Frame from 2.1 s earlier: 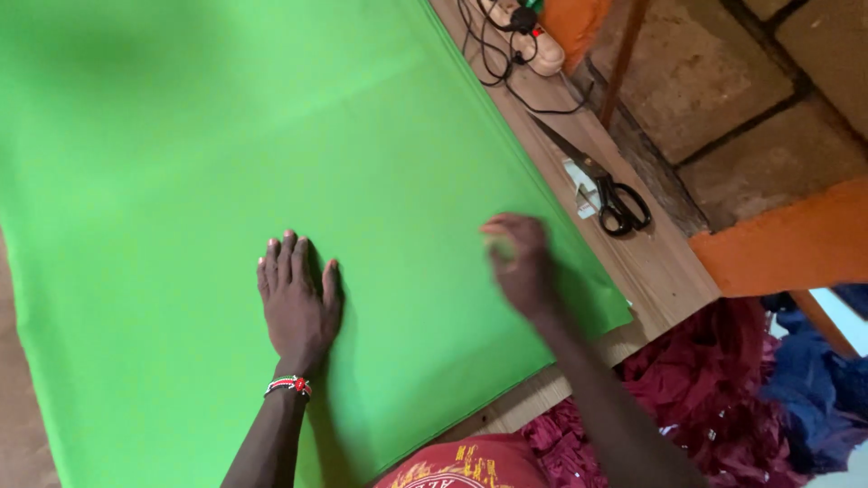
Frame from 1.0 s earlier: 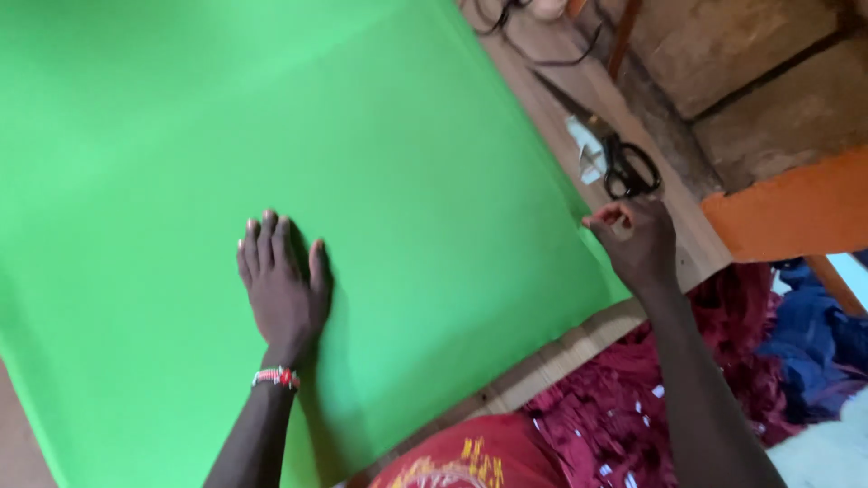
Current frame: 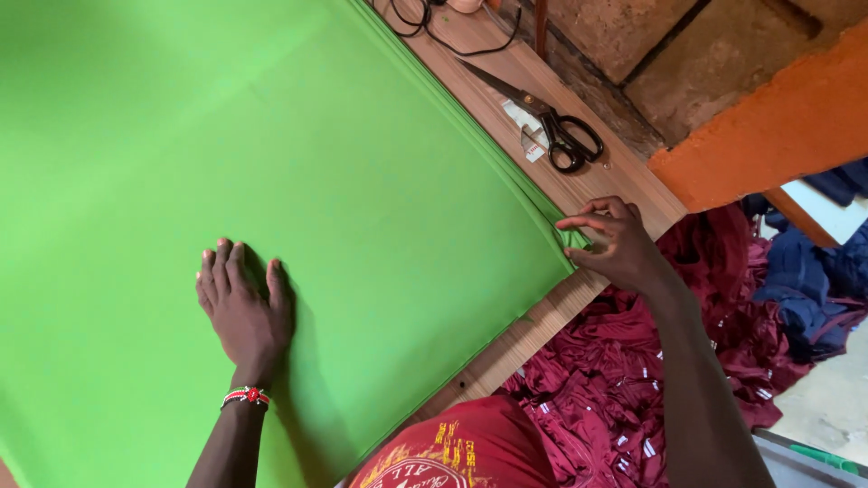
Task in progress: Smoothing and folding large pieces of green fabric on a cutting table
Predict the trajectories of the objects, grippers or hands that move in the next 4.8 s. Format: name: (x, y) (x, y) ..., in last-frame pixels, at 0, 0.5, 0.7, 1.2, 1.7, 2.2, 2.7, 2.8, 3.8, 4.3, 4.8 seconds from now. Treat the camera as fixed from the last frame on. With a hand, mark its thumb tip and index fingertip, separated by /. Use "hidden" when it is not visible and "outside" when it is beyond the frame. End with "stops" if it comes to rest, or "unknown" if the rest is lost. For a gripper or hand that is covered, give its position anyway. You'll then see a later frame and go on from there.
large green fabric sheet: (258, 217) (251, 217) (252, 221) (238, 222) (207, 223) (207, 218) (204, 223) (215, 226) (179, 171) (148, 128) (133, 117)
left hand: (275, 264)/(240, 250) (274, 263)/(240, 249) (275, 263)/(239, 248) (277, 264)/(240, 248) (278, 264)/(241, 249) (278, 265)/(243, 250) (280, 263)/(244, 246) (280, 264)/(245, 247) (317, 206)/(292, 195) (473, 95)/(419, 61) (473, 101)/(421, 64)
right hand: (571, 256)/(563, 230) (578, 239)/(582, 235) (578, 239)/(585, 232) (579, 233)/(565, 227) (421, 239)/(424, 203) (437, 189)/(458, 134) (438, 200)/(455, 151) (440, 225)/(454, 178) (509, 235)/(532, 177) unknown

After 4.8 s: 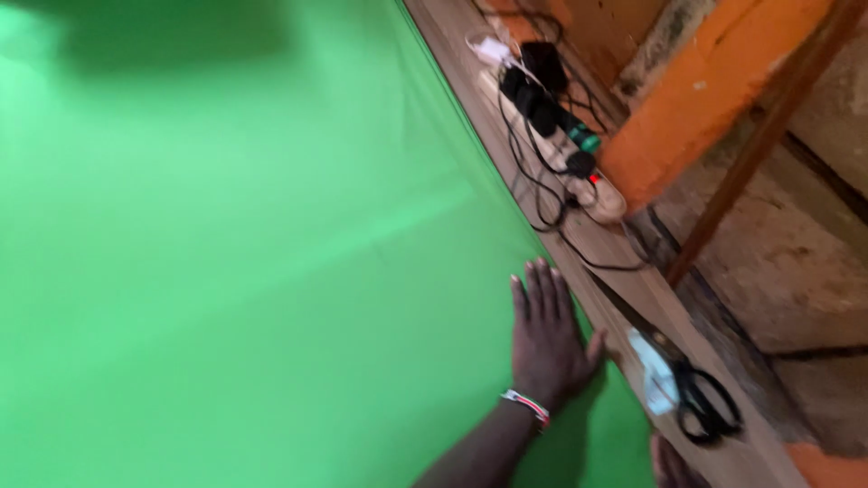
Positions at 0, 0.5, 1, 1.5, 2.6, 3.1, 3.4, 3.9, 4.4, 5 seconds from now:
large green fabric sheet: (264, 264) (258, 276) (268, 298) (284, 301) (333, 295) (293, 321) (306, 321) (332, 336) (348, 373) (337, 428)
left hand: (610, 330)/(560, 273) (592, 332)/(564, 271) (596, 332)/(573, 270) (526, 315)/(508, 271) (221, 344)/(143, 327) (231, 346)/(158, 332) (230, 341)/(158, 327) (238, 346)/(164, 326) outside outside
right hand: (682, 447)/(679, 428) (507, 288)/(507, 246) (441, 187)/(470, 142) (439, 188)/(468, 146) (431, 178)/(459, 143) unknown

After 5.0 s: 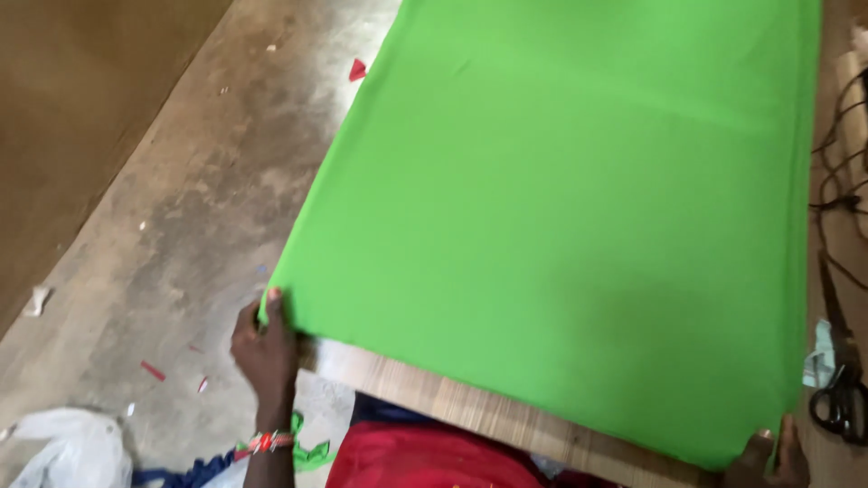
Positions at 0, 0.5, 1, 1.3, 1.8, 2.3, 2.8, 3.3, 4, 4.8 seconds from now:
large green fabric sheet: (570, 197) (552, 161) (432, 166) (444, 108) stops
left hand: (270, 295)/(269, 299) (283, 286)/(277, 307) (271, 283)/(278, 293) (185, 316)/(169, 348) (180, 310)/(172, 328) (200, 313)/(196, 328) (167, 290)/(177, 295) outside (66, 303)/(85, 294) (74, 237)/(107, 230)

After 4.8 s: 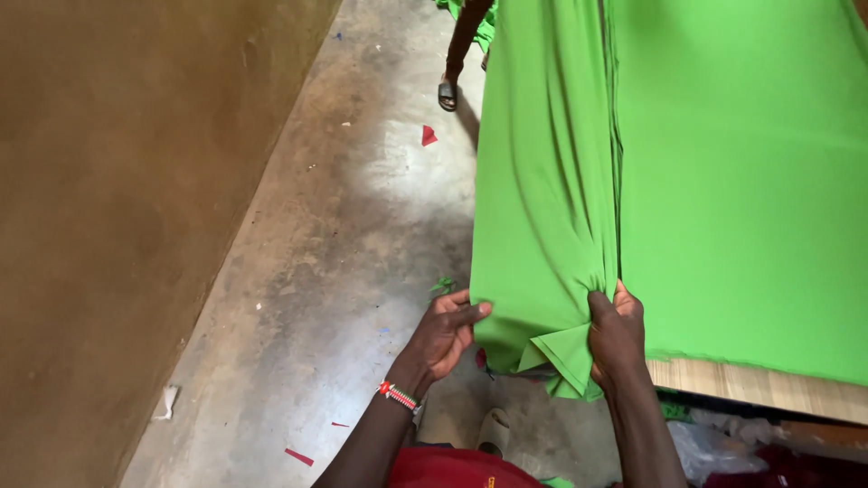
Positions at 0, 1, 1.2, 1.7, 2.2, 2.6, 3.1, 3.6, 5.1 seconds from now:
large green fabric sheet: (542, 183) (623, 120) (625, 92) outside (526, 3) (514, 20) (530, 34) (528, 32) (498, 46)
left hand: (491, 306)/(496, 297) (575, 244)/(562, 250) (573, 225)/(560, 233) (568, 190)/(563, 198) (549, 202)/(539, 219) (519, 218)/(509, 226) (527, 225)/(522, 230) (523, 234)/(515, 235) (485, 186)/(478, 203)
right hand: (588, 298)/(587, 273) (610, 254)/(595, 236) (622, 239)/(621, 216) (581, 172)/(564, 176) (554, 139)/(543, 168) (530, 149)/(522, 174) (528, 163)/(517, 175) (515, 178)/(522, 193) (493, 197)/(489, 204)

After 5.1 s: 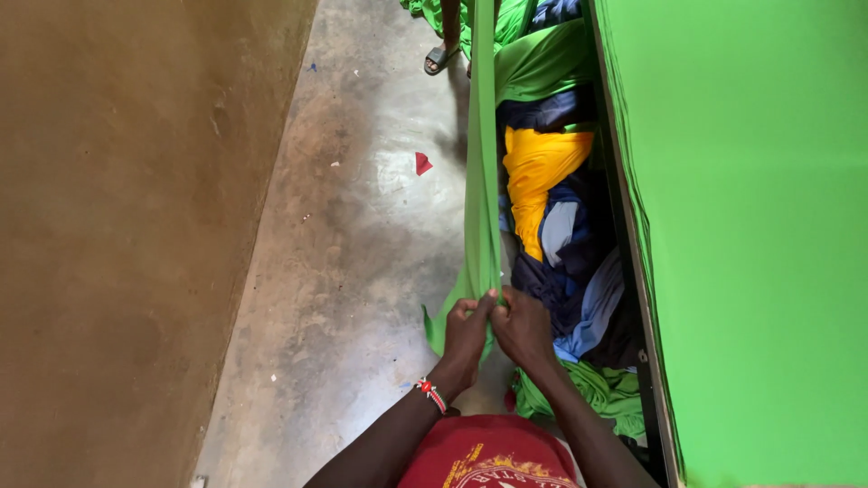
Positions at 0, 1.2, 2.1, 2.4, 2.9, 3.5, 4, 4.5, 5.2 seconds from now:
large green fabric sheet: (481, 183) (516, 213) (579, 220) (567, 239) (584, 255) (601, 266) (600, 265) (585, 259) (603, 254)
left hand: (489, 294)/(484, 310) (365, 309)/(368, 307) (600, 351)/(587, 343) (583, 367)/(574, 376) (611, 397)/(608, 411) (611, 413)/(612, 408) (617, 417)/(622, 431) (622, 408)/(622, 428) (627, 401)/(617, 394)
right hand: (499, 306)/(496, 308) (689, 321)/(698, 310) (610, 348)/(615, 345) (601, 375)/(604, 366) (619, 400)/(622, 393) (632, 433)/(627, 418) (630, 444)/(626, 437) (614, 449)/(613, 441) (646, 357)/(641, 370)

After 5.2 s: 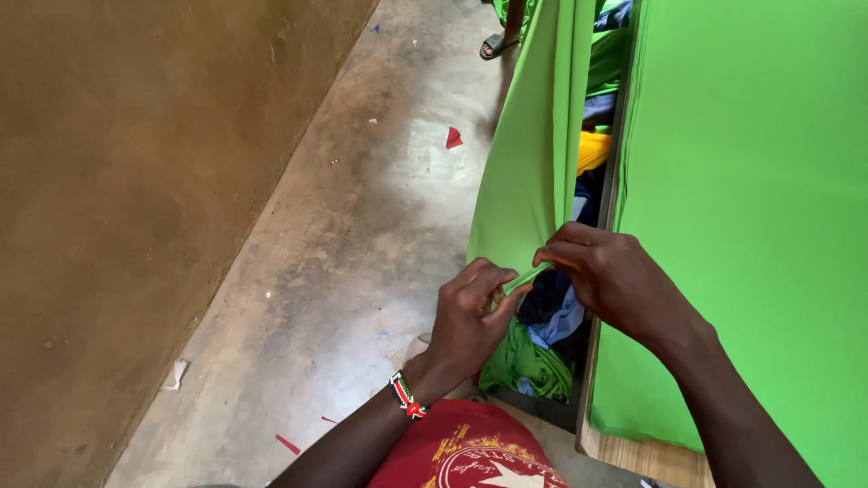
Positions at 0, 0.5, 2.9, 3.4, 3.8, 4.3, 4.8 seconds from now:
large green fabric sheet: (536, 156) (540, 145) (416, 42) (678, 159) (759, 200) (787, 210) (812, 231)
left hand: (524, 285)/(518, 278) (522, 268)/(520, 275) (60, 60)/(54, 57) (383, 226)/(380, 240) (475, 264)/(469, 276) (509, 279)/(501, 290) (541, 312)/(544, 330)
right hand: (555, 260)/(548, 270) (547, 251)/(535, 253) (649, 228)/(658, 265) outside outside outside outside

